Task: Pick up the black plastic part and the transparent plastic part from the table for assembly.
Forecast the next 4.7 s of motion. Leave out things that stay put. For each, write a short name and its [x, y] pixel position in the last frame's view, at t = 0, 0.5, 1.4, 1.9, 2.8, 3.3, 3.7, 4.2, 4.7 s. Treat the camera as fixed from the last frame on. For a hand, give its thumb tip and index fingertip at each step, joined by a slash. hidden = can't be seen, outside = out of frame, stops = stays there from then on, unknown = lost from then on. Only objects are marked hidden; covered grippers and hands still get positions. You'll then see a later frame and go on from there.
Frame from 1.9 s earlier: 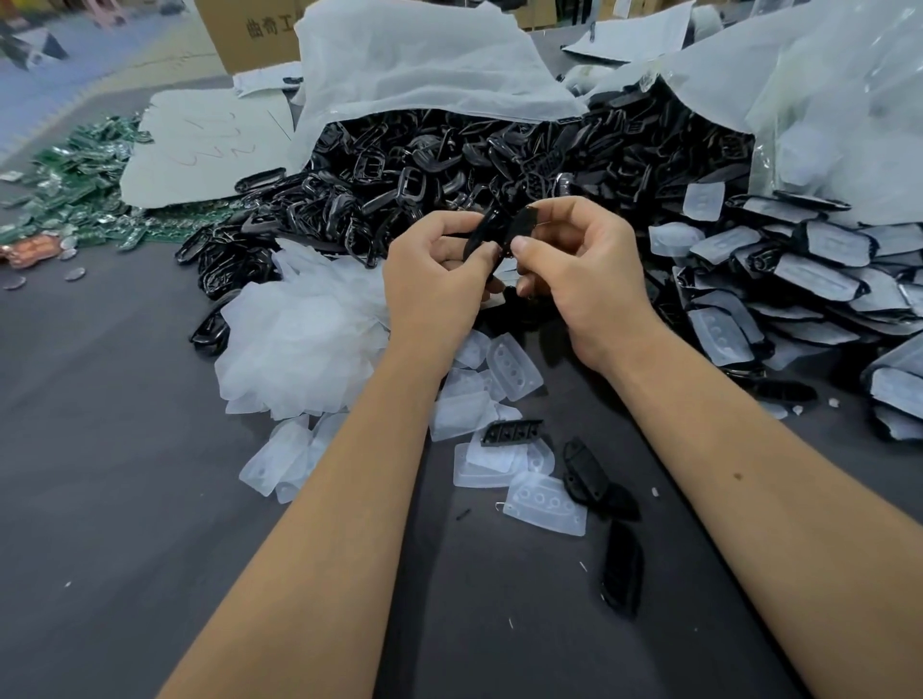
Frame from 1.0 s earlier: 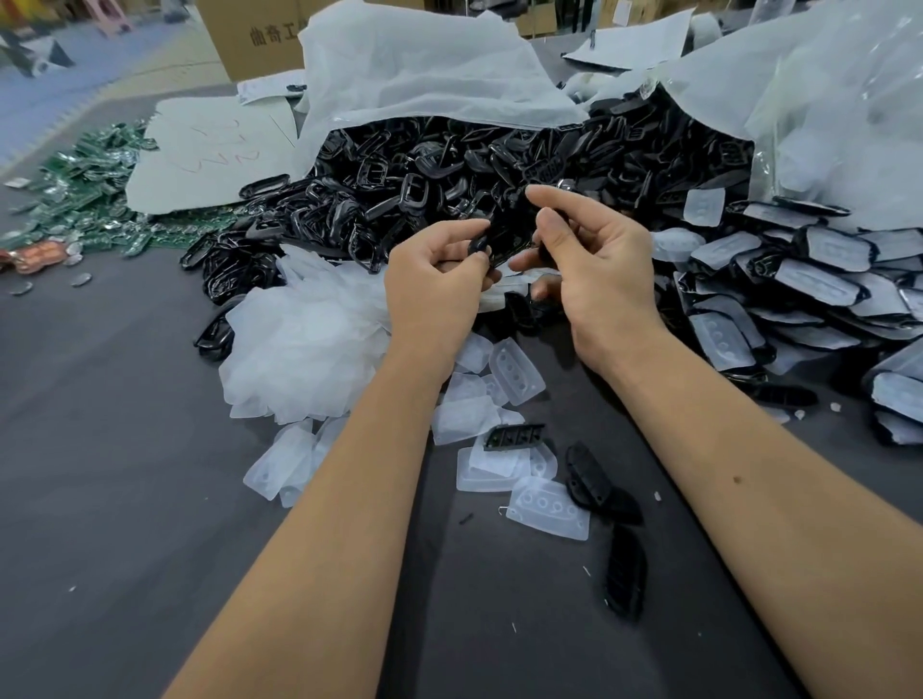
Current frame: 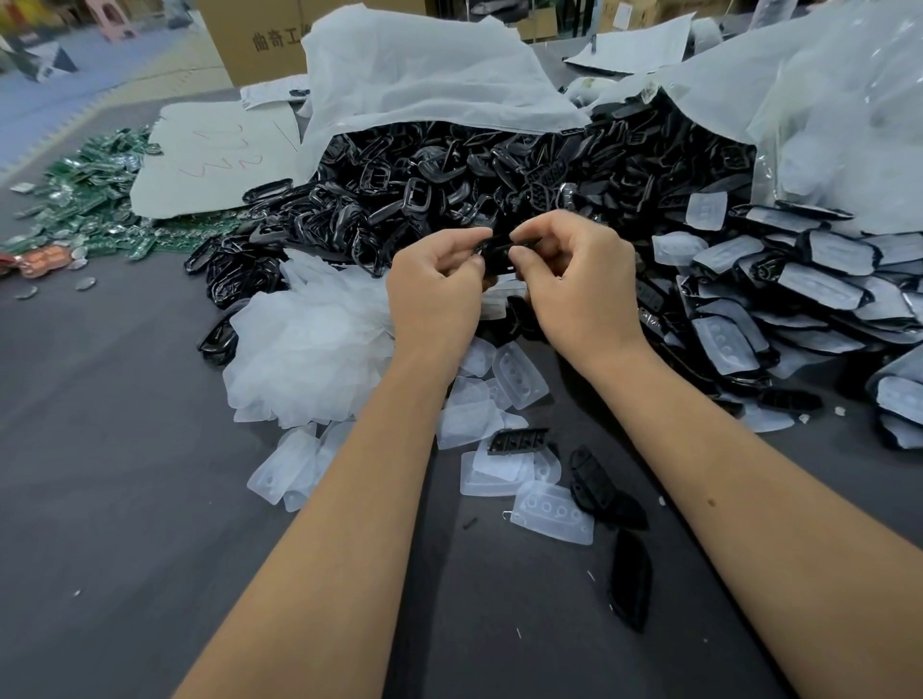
black plastic key fob shell: [499, 254] [507, 250] [511, 256] [509, 250] [500, 251] [452, 245] [451, 248] [452, 257] [454, 257]
translucent button pad: [469, 424] [469, 424] [469, 424] [469, 424] [469, 424] [469, 424] [462, 391] [528, 261] [504, 243]
left hand: [469, 268]/[490, 237] [470, 269]/[495, 239] [488, 248]/[499, 257] [489, 246]/[496, 252] [500, 249]/[495, 249] [459, 237]/[451, 231] [465, 238]/[458, 237] [481, 247]/[475, 247] [472, 246]/[470, 245]
right hand: [515, 245]/[516, 240] [517, 251]/[531, 243] [532, 248]/[543, 234] [520, 241]/[542, 249] [516, 249]/[520, 243] [462, 406]/[461, 387] [473, 374]/[478, 370] [515, 236]/[532, 258] [508, 250]/[521, 226]

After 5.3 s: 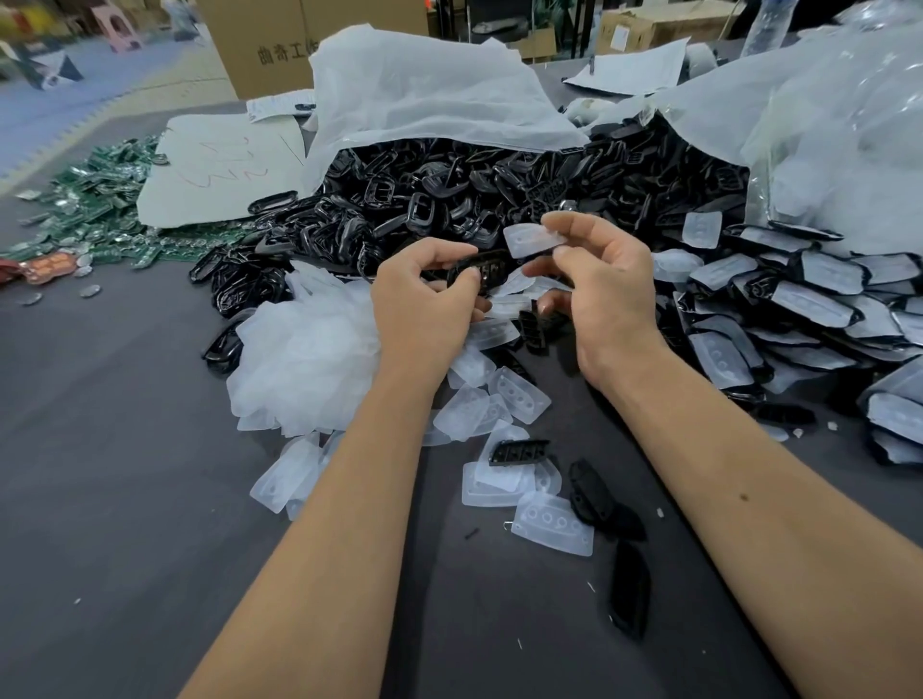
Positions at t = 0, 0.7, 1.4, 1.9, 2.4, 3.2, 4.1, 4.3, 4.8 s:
black plastic key fob shell: [477, 268] [477, 267] [489, 277] [498, 280] [499, 279] [510, 271] [503, 262] stops
translucent button pad: [532, 239] [515, 245] [509, 263] [509, 276] [508, 274] [512, 270] [506, 260] stops
left hand: [466, 277]/[477, 259] [473, 271]/[480, 247] [507, 291]/[503, 258] [515, 296]/[510, 254] [512, 296]/[511, 255] [496, 274]/[503, 257] [494, 273]/[495, 261] [498, 270]/[496, 259] [487, 263]/[491, 268]
right hand: [553, 257]/[543, 231] [530, 240]/[526, 244] [523, 251]/[531, 257] [519, 264]/[528, 267] [521, 269]/[535, 270] [517, 268]/[525, 257] [531, 254]/[538, 251] [529, 253]/[534, 254] [523, 256]/[531, 256]

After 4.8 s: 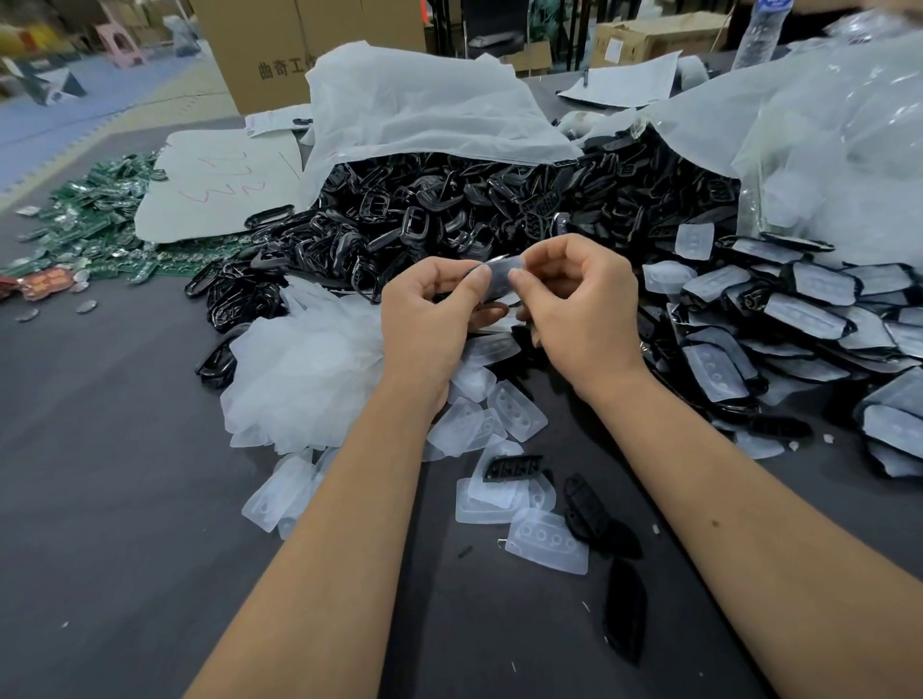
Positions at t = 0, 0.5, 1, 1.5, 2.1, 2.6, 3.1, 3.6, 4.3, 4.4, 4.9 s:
right hand: [516, 270]/[524, 270] [512, 268]/[526, 282] [520, 267]/[532, 281] [520, 267]/[531, 281] [519, 267]/[529, 281] [523, 268]/[530, 284] [515, 266]/[532, 280] [518, 271]/[519, 275] [513, 278]/[512, 282] [514, 274]/[512, 281] [532, 253]/[509, 290]

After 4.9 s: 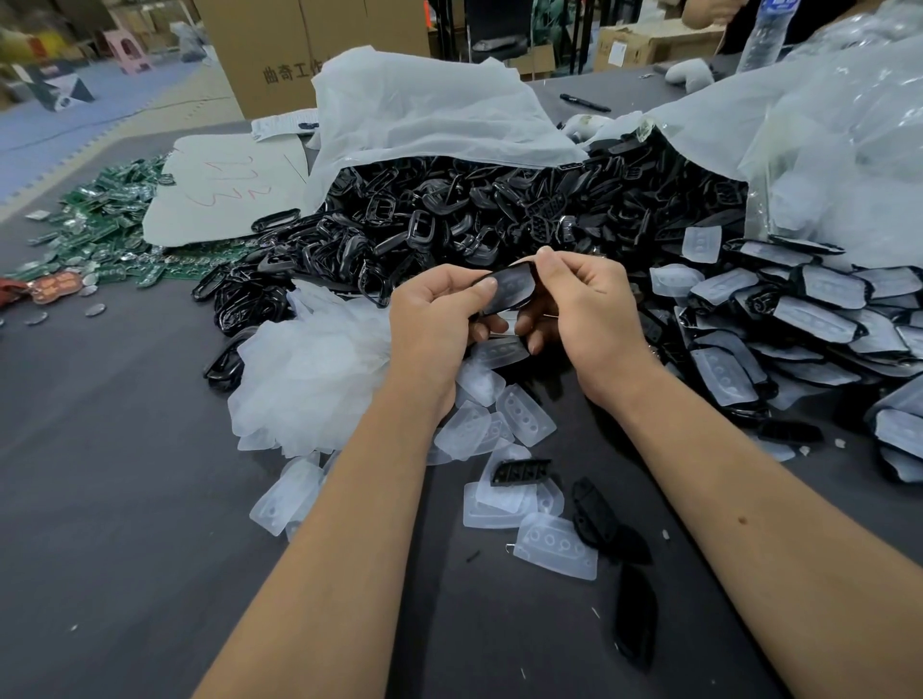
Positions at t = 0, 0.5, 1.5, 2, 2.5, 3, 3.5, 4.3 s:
black plastic key fob shell: [508, 287] [507, 288] [501, 286] [501, 285] [494, 277] [489, 261] [492, 268] [493, 276]
left hand: [490, 290]/[497, 290] [484, 295]/[504, 281] [490, 287]/[497, 274] [485, 291]/[492, 274] [448, 242]/[479, 266] [473, 262]/[488, 263] [476, 264]/[490, 270] [478, 276]/[483, 262]
right hand: [539, 256]/[516, 293] [529, 275]/[519, 285] [526, 273]/[517, 282] [525, 283]/[514, 261] [504, 283]/[499, 275] [518, 277]/[505, 268] [516, 284]/[513, 259] [517, 294]/[508, 250]

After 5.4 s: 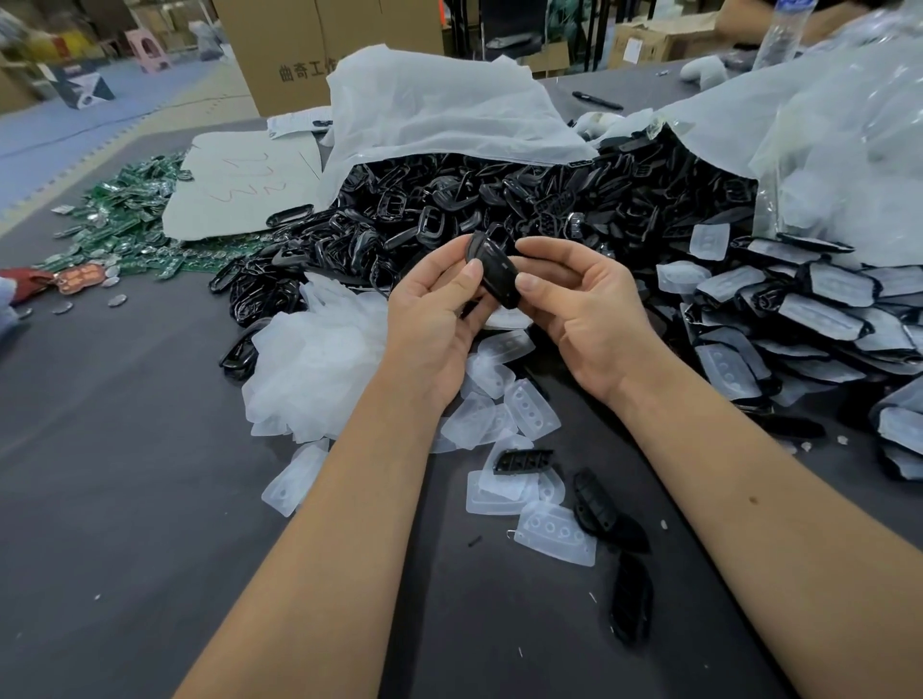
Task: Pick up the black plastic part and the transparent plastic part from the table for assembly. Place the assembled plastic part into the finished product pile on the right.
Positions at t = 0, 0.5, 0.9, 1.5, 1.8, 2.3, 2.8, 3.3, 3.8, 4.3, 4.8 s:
black plastic key fob shell: [493, 270] [508, 254] [507, 268] [507, 299] [510, 300] [511, 286] [513, 286] [631, 274] [805, 251] hidden hidden
translucent button pad: hidden hidden [509, 268] [507, 300] [510, 301] [512, 286] [515, 286] [631, 274] [805, 251] hidden hidden
left hand: [479, 272]/[481, 244] [491, 261]/[489, 232] [480, 267]/[501, 235] [501, 290]/[496, 277] [502, 298]/[498, 278] [497, 288]/[493, 273] [491, 275]/[486, 272] [573, 265]/[586, 258] [713, 265]/[717, 255] [520, 319]/[511, 305] [471, 298]/[474, 290]
right hand: [518, 285]/[518, 253] [529, 258]/[498, 287] [527, 275]/[525, 286] [514, 297]/[530, 295] [520, 302]/[537, 298] [506, 294]/[526, 273] [511, 302]/[526, 265] [620, 290]/[642, 253] [836, 226]/[864, 203] [578, 275]/[542, 246] [552, 277]/[529, 273]

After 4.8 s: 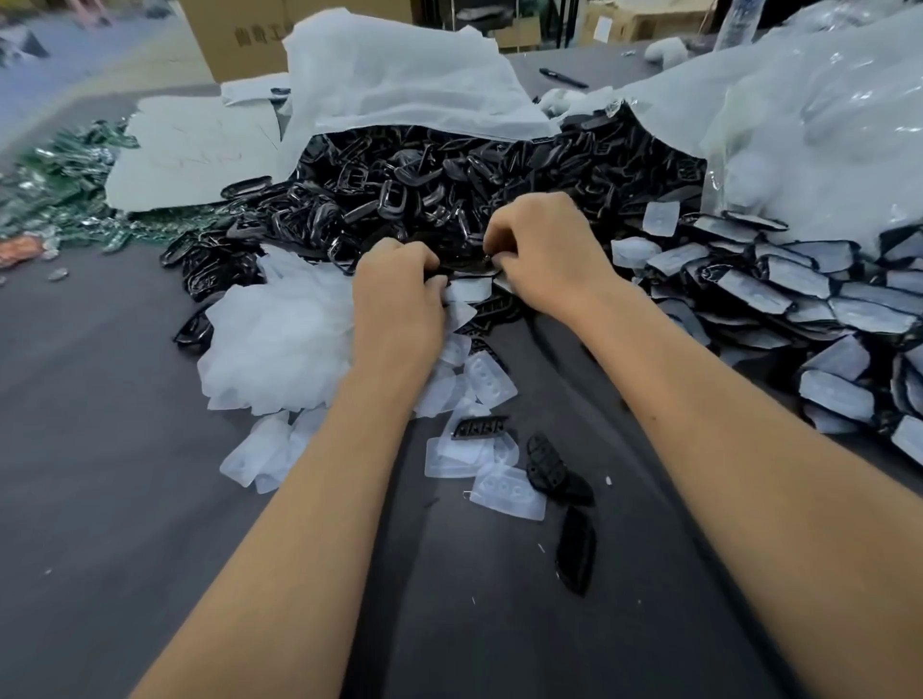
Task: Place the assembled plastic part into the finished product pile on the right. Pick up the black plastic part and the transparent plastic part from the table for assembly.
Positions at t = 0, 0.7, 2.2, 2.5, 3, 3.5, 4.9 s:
black plastic key fob frame: hidden [422, 248] [442, 239] [439, 241] [434, 240] [431, 243] [456, 264]
black ribbed button insert: [480, 427] [480, 427] [480, 252] [480, 252] [484, 245] [480, 249] [460, 265]
left hand: [432, 272]/[435, 264] [395, 207]/[400, 234] [446, 259]/[424, 227] [447, 257]/[424, 229] [438, 257]/[426, 240] [441, 263]/[428, 215] [425, 270]/[457, 256]
right hand: [511, 252]/[490, 248] [481, 311]/[487, 296] [475, 270]/[489, 231] [474, 270]/[481, 231] [476, 254]/[484, 228] [495, 244]/[492, 247] [476, 252]/[499, 262]

